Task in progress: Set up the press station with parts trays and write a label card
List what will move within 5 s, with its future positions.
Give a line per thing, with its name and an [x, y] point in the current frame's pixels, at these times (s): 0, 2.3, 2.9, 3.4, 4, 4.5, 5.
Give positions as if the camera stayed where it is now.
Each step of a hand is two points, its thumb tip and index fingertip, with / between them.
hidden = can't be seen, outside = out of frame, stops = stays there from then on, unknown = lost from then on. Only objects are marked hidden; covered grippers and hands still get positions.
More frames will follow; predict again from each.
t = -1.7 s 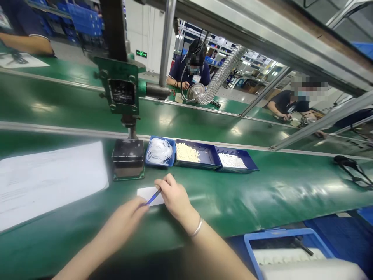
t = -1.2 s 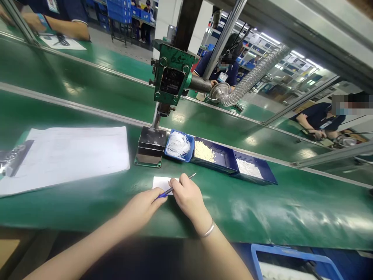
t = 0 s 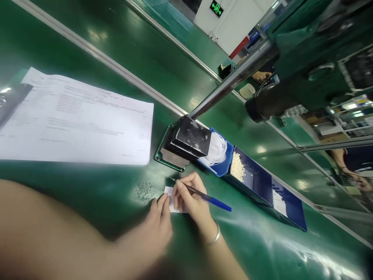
blue ballpoint pen: [202, 195] [225, 221] [202, 211] [197, 209] [199, 209] [201, 213] [201, 215]
left hand: [169, 244]/[171, 214] [160, 235]/[168, 214] [165, 242]/[171, 214] [168, 233]/[173, 211] [169, 239]/[172, 213] [167, 242]/[171, 214] [164, 244]/[171, 215]
right hand: [179, 183]/[182, 186] [208, 199]/[212, 197] [179, 191]/[184, 199] [175, 188]/[181, 196] [176, 189]/[181, 197] stops

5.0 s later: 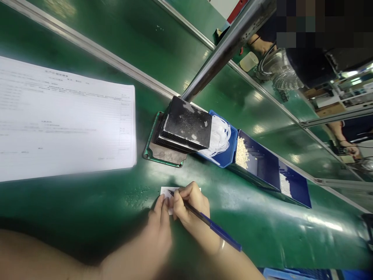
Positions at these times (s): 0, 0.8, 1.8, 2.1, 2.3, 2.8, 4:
blue ballpoint pen: [205, 219] [206, 219] [207, 219] [208, 217] [209, 217] [211, 219] [211, 215]
left hand: [166, 248]/[171, 218] [164, 249]/[169, 215] [166, 248]/[170, 213] [166, 248]/[169, 216] [165, 248]/[171, 216] [160, 255]/[170, 217] [165, 247]/[173, 213]

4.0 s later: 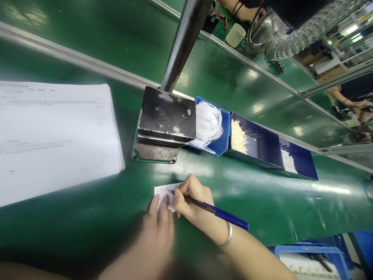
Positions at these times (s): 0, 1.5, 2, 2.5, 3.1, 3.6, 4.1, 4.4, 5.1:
blue ballpoint pen: [210, 208] [223, 193] [244, 177] [251, 187] [224, 194] [218, 196] [221, 192] [222, 193] [236, 175]
right hand: [175, 191]/[184, 197] [192, 175]/[199, 184] [221, 160]/[223, 165] [231, 175]/[232, 181] [194, 183]/[202, 187] [189, 183]/[197, 188] [190, 181]/[199, 186] [190, 181]/[199, 186] [209, 164]/[213, 173]

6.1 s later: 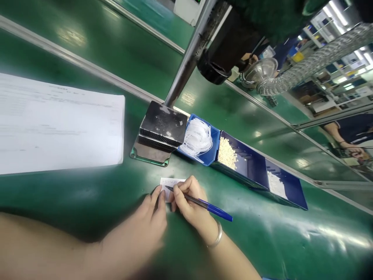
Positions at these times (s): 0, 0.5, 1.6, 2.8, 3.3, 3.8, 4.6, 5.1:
left hand: [165, 238]/[166, 207] [160, 240]/[165, 211] [160, 240]/[165, 211] [160, 242]/[167, 207] [161, 244]/[168, 207] [159, 247]/[166, 208] [161, 244]/[169, 205] [162, 243]/[169, 205]

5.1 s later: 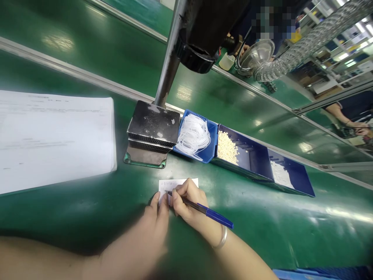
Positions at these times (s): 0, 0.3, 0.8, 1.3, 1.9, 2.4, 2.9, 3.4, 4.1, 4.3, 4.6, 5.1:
blue ballpoint pen: [200, 208] [199, 207] [201, 207] [202, 207] [203, 209] [204, 208] [205, 207] [206, 208] [206, 207] [209, 207] [208, 206] [214, 208]
right hand: [173, 193]/[180, 199] [173, 193]/[180, 198] [173, 192]/[181, 197] [174, 192]/[183, 197] [176, 191]/[184, 196] [177, 190]/[185, 196] [177, 191]/[185, 196] [179, 193]/[187, 198] [179, 191]/[188, 196] [181, 190]/[189, 196] [180, 190]/[188, 195] [184, 189]/[192, 195]

